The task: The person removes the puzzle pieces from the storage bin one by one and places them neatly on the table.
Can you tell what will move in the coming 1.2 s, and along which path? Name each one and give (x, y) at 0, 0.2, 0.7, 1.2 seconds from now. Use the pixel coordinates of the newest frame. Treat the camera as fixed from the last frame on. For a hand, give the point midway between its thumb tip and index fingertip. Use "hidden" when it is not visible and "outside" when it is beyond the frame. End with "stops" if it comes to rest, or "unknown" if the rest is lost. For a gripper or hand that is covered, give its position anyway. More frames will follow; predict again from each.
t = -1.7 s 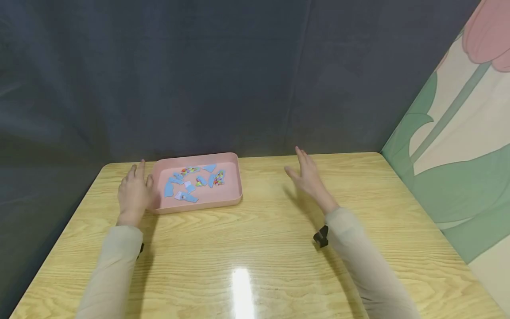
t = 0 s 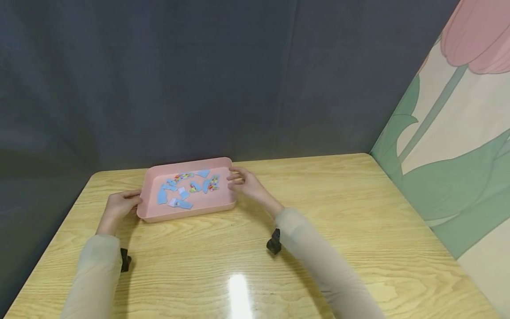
pink plastic tray: (188, 189) (192, 189) (208, 190) (218, 190)
left hand: (148, 194) (153, 194) (167, 194) (177, 195)
right hand: (235, 177) (231, 180) (226, 190) (224, 198)

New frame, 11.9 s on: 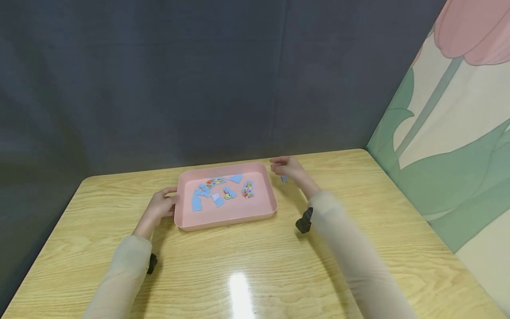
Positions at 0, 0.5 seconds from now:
right hand: (277, 165) (255, 176)

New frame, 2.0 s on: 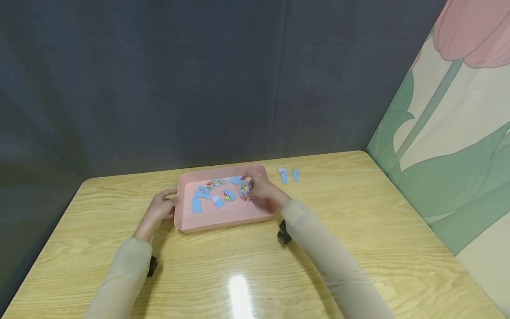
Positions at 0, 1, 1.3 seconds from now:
multicolored patterned puzzle piece: (245, 190) (276, 163) (286, 166)
right hand: (251, 188) (286, 165) (296, 165)

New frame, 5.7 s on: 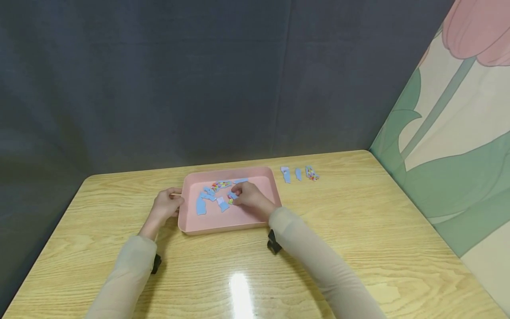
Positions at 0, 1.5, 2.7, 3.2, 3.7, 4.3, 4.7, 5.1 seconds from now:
blue puzzle piece with yellow patch: (233, 198) (254, 176) (305, 164) (318, 166) (326, 171) stops
right hand: (237, 198) (262, 175) (314, 163) (327, 166) (335, 171) (337, 170) (338, 169) (319, 160)

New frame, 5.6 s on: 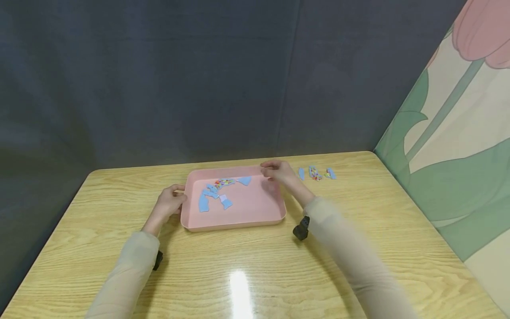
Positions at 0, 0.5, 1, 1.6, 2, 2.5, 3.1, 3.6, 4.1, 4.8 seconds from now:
short pink and blue puzzle piece: (226, 201) (226, 201) (226, 201) (224, 201) (224, 200) (222, 199) (251, 171) (280, 160) (307, 158) (337, 166)
right hand: (269, 169) (241, 192) (234, 200) (229, 201) (228, 201) (229, 200) (259, 171) (290, 161) (315, 159) (345, 166)

